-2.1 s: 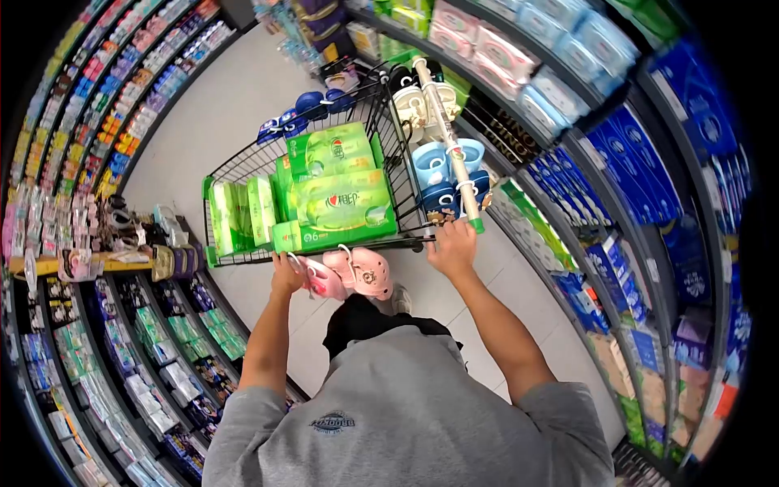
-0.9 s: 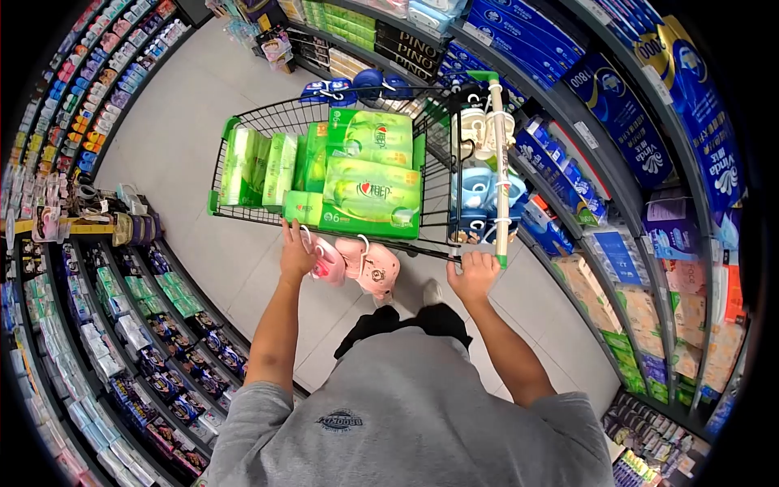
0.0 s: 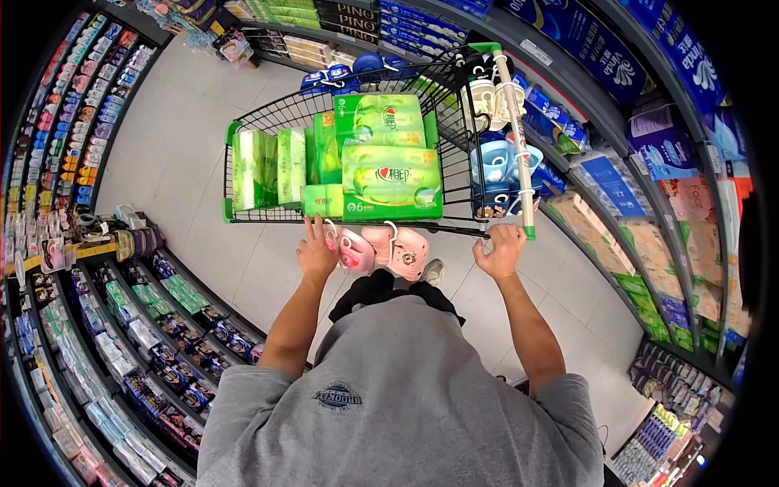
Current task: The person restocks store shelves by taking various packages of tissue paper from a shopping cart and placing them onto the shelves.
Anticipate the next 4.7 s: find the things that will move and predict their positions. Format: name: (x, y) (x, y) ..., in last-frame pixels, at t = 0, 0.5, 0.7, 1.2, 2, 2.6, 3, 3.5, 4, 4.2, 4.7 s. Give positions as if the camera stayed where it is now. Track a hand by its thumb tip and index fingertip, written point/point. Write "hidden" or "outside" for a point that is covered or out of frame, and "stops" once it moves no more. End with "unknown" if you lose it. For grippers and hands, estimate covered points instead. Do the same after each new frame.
green tissue pack with dark band along its long edge: (391, 180) (391, 180) (390, 183) (384, 178) (568, 325) (644, 320) (671, 353) (670, 385) (696, 397) (704, 402) hidden
left hand: (336, 240)/(315, 213) (332, 211)/(322, 199) (352, 192)/(336, 187) (348, 182)/(347, 188) (523, 326)/(526, 290) (638, 297)/(633, 293) (677, 330)/(672, 327) (681, 371)/(676, 370) (702, 393)/(707, 385) (705, 400)/(715, 390) unknown
right hand: (483, 238)/(489, 233) (433, 220)/(442, 204) (422, 197)/(439, 190) (420, 185)/(428, 188) (602, 335)/(600, 313) (657, 337)/(650, 327) (669, 375)/(664, 368) (660, 400)/(659, 394) (686, 409)/(684, 403) (695, 415)/(695, 408) unknown

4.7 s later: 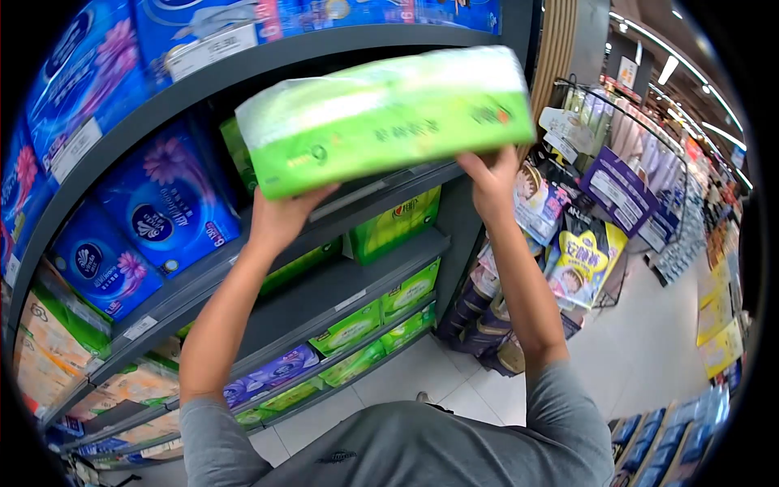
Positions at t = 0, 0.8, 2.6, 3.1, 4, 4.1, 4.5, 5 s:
green tissue pack with dark band along its long edge: (389, 122) (406, 109) hidden hidden hidden hidden hidden hidden
left hand: (333, 185)/(320, 162) (379, 125)/(344, 102) outside outside unknown
right hand: (455, 153)/(476, 118) (429, 116)/(447, 102) (240, 446)/(244, 443) outside unknown

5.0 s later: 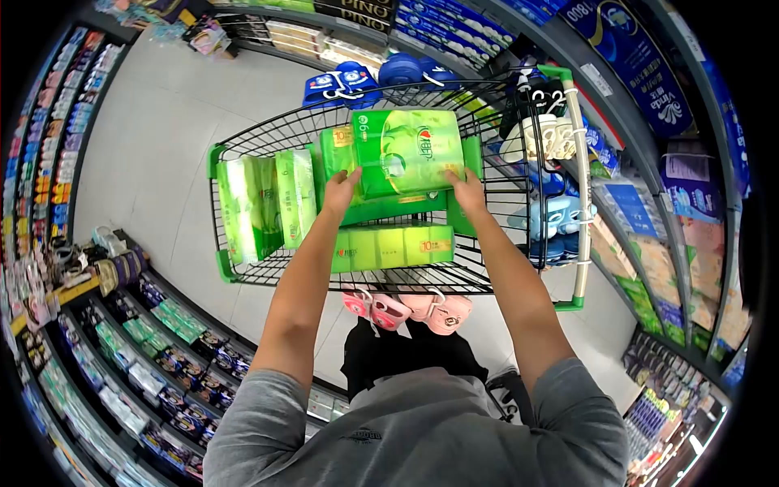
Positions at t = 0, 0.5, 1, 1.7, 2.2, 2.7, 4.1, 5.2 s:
green tissue pack with dark band along its short edge: (408, 152) (404, 167) (472, 197) (660, 360) (693, 350) (653, 375) (719, 359) (722, 327)
left hand: (360, 166)/(345, 167) (365, 173)/(361, 175) (360, 232)/(362, 192) (662, 369)/(665, 336) (702, 339)/(702, 327) (667, 360)/(661, 361) (714, 368)/(718, 365) (719, 344)/(722, 337)
right hand: (446, 168)/(460, 165) (454, 167)/(452, 180) (553, 253)/(557, 235) (664, 383)/(664, 368) (692, 384)/(693, 376) (650, 395)/(646, 389) (710, 375)/(713, 376) (715, 350)/(715, 349)

